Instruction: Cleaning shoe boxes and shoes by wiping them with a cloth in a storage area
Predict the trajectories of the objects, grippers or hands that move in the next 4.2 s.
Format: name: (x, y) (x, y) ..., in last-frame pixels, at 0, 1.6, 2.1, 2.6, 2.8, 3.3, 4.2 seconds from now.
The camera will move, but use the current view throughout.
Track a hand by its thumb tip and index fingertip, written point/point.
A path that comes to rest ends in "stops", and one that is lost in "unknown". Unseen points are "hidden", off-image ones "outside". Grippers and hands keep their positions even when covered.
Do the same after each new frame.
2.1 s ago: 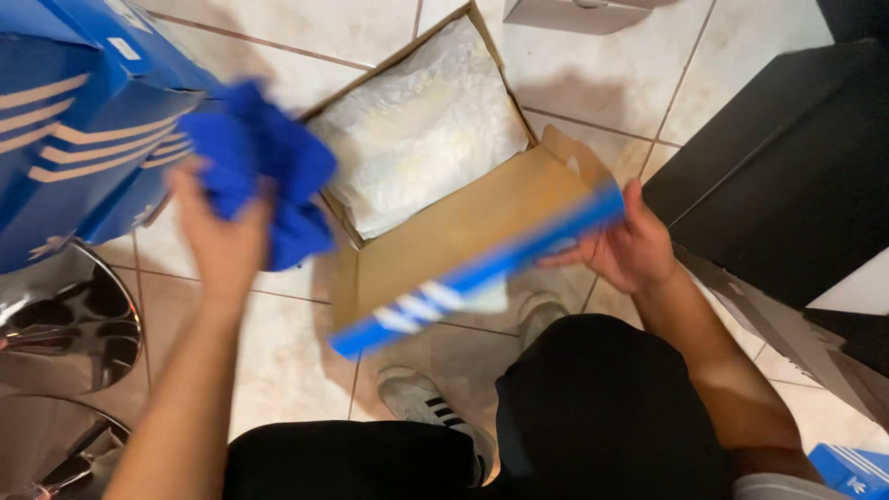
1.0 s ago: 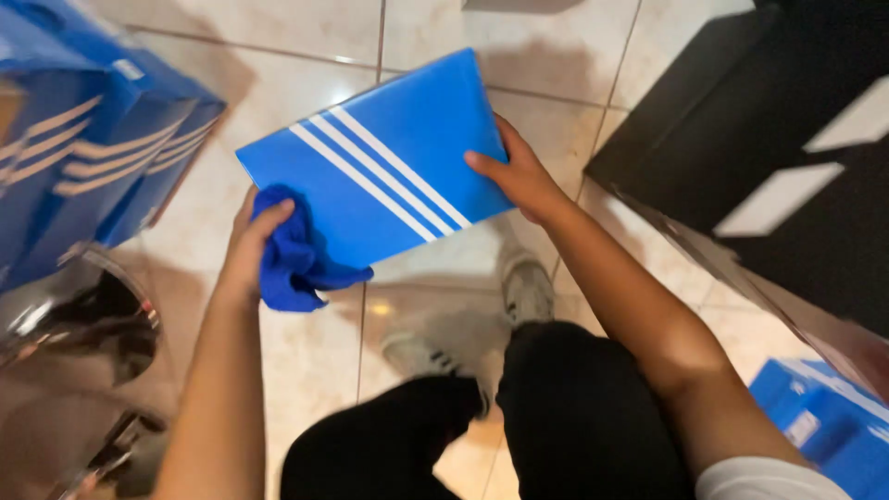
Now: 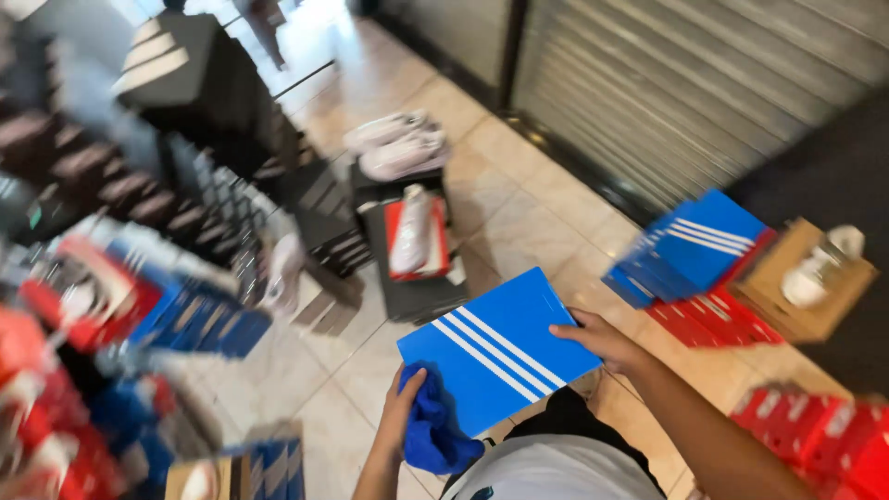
blue Adidas shoe box: (497, 350) (704, 238) (721, 237) (716, 228) (739, 217) stops
blue cleaning cloth: (435, 431) (690, 280) (720, 266) (682, 263) (694, 223) (787, 119) (650, 229)
left hand: (425, 368)/(428, 355) (675, 247)/(653, 255) (702, 238)/(688, 246) (679, 232)/(661, 237) (694, 199)/(687, 206) (804, 110)/(777, 91) (650, 215)/(611, 218)
right hand: (553, 325)/(546, 311) (746, 202)/(753, 200) (721, 248)/(744, 227) (748, 236)/(746, 228) (759, 220)/(763, 211) (793, 125)/(790, 121) (669, 232)/(636, 207)

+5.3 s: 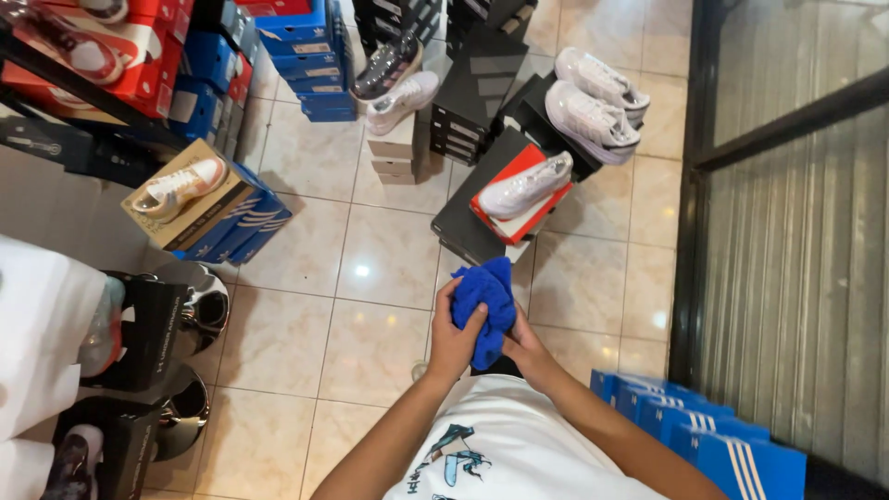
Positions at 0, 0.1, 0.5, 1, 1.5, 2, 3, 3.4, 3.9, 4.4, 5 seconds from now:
blue cleaning cloth: (485, 306) (481, 280) (419, 229) (266, 136) (302, 34) outside outside outside (459, 7) outside outside
black and white Nike sneaker: hidden hidden outside outside outside outside outside (385, 14) outside outside outside
left hand: (481, 302)/(457, 275) (479, 284)/(456, 259) (371, 222)/(380, 219) (259, 126)/(250, 110) (269, 11)/(268, 11) outside outside outside outside outside outside
right hand: (494, 333)/(500, 291) (490, 301)/(499, 255) (428, 232)/(419, 201) (272, 149)/(287, 114) (307, 36)/(321, 15) outside outside outside (438, 1)/(468, 20) outside outside

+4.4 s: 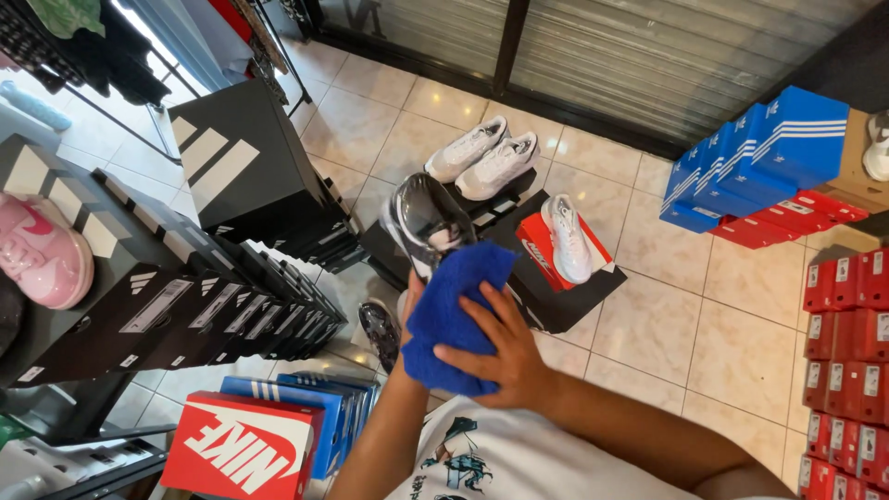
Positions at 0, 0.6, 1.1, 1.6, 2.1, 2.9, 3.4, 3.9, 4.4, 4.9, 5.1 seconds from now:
blue cleaning cloth: (456, 314) (428, 295) (520, 256) (488, 332) (517, 303) (350, 379) (302, 404) (302, 421) (351, 390) (349, 394) (355, 389)
black and white Nike sneaker: (431, 243) (431, 228) (483, 310) (433, 252) (453, 291) (319, 414) outside (272, 476) (261, 466) (252, 441) (252, 440)
red Nike shoe box: (243, 447) (243, 447) (243, 447) (243, 447) (243, 447) (243, 447) (264, 440) (283, 422) (325, 399) stops
left hand: (418, 284)/(477, 280) (440, 294)/(418, 249) (462, 322)/(451, 272) (416, 276)/(438, 257) (418, 306)/(410, 269) (301, 422)/(279, 429) outside (241, 497)/(249, 484) (250, 458)/(230, 484) (245, 443)/(221, 465) (273, 430)/(265, 436)
right hand: (456, 392)/(439, 347) (425, 368)/(410, 323) (512, 255)/(499, 221) (477, 374)/(490, 303) (514, 295)/(509, 266) (344, 381)/(337, 353) (266, 402)/(295, 383) (273, 435)/(291, 402) (331, 402)/(329, 377) (329, 398)/(328, 379) (337, 400)/(330, 377)

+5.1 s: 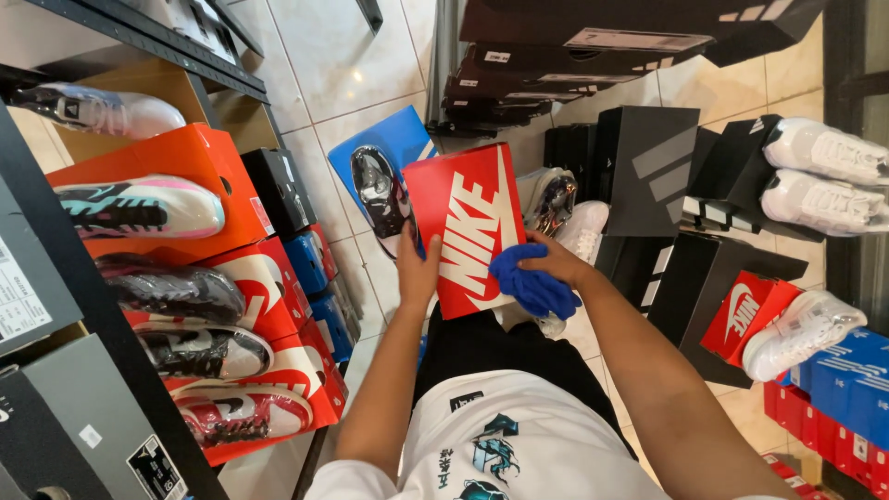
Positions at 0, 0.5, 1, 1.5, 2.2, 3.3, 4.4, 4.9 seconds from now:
blue cleaning cloth: (533, 281) (617, 337) (791, 398) (877, 385) outside (884, 474) (882, 490) outside
red Nike shoe box: (465, 229) (548, 250) (759, 341) (812, 339) (841, 335) outside outside outside
left hand: (436, 235)/(413, 223) (520, 279)/(479, 235) (746, 357)/(726, 288) (832, 386)/(803, 294) (867, 374)/(812, 343) outside outside outside
right hand: (513, 274)/(512, 237) (594, 321)/(595, 268) (725, 382)/(767, 351) (803, 383)/(879, 355) outside outside outside outside

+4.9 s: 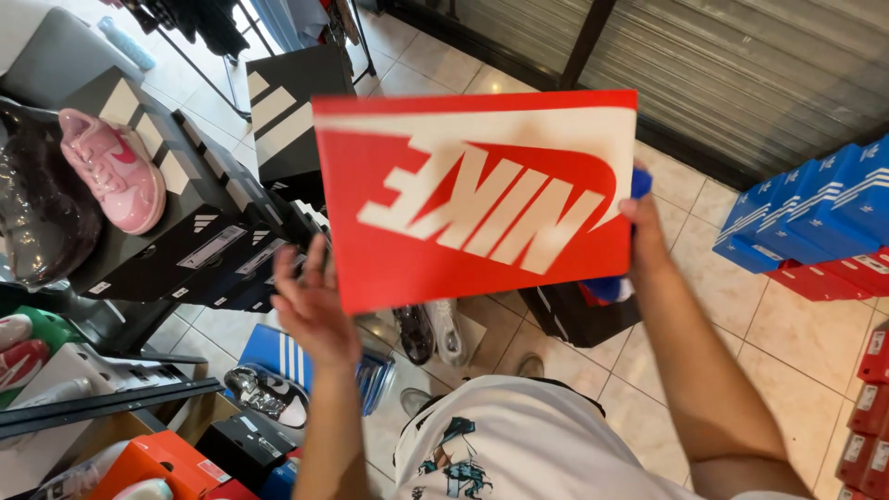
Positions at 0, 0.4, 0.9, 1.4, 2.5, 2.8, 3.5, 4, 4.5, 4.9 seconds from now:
blue cleaning cloth: (621, 257) (595, 169) (445, 367) (544, 203) (553, 226) (565, 226) (597, 225) (515, 324) (436, 352) (530, 363)
red Nike shoe box: (475, 199) (435, 236) (375, 193) (437, 290) (470, 310) (472, 319) (477, 333) (475, 345) (489, 336) (442, 315)
left hand: (293, 289)/(278, 250) (342, 286)/(341, 263) (288, 280)/(313, 261) (343, 335)/(319, 294) (349, 336)/(345, 297) (362, 333)/(356, 309) (321, 319)/(321, 286) (327, 259)/(334, 225) (323, 243)/(332, 208) (265, 243)/(284, 213)
right hand: (607, 209)/(603, 167) (601, 178)/(609, 162) (485, 369)/(472, 363) (541, 203)/(515, 170) (533, 240)/(535, 217) (550, 244)/(548, 221) (688, 253)/(642, 231) (518, 420)/(464, 407) (469, 413)/(394, 389) (606, 422)/(545, 460)

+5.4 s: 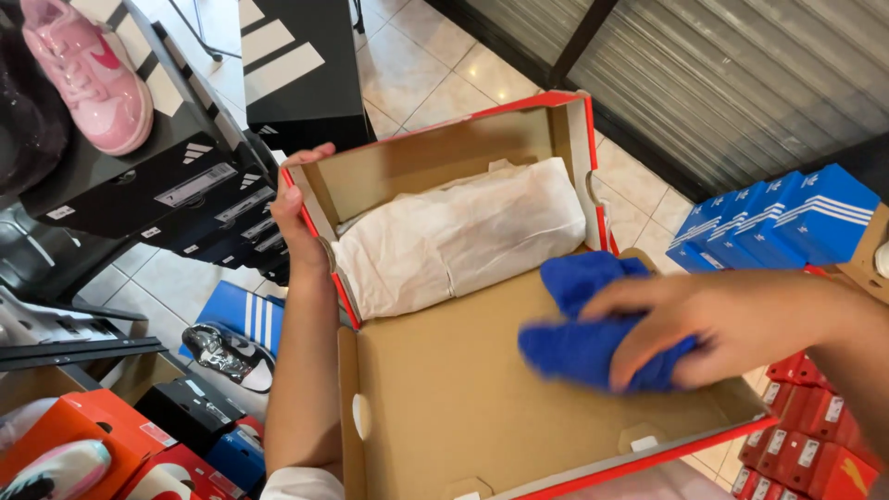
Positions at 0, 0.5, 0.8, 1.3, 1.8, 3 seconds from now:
blue cleaning cloth: (600, 326) (615, 307) (605, 338) (556, 314) (449, 356) (539, 322)
black and white Nike sneaker: (228, 356) (228, 356) (228, 356) (228, 356) (232, 350) (472, 208)
red Nike shoe box: (479, 292) (497, 357) (478, 320) (426, 312) (356, 288) (479, 236)
left hand: (298, 191)/(316, 162) (356, 282)/(366, 251) (330, 290)/(357, 268) (299, 320)/(303, 273) (243, 336)/(189, 356) (479, 188)/(414, 166)
right hand: (675, 375)/(630, 379) (602, 268)/(585, 255) (584, 292)/(575, 299) (517, 306)/(500, 273) (432, 314)/(424, 291) (535, 282)/(538, 261)

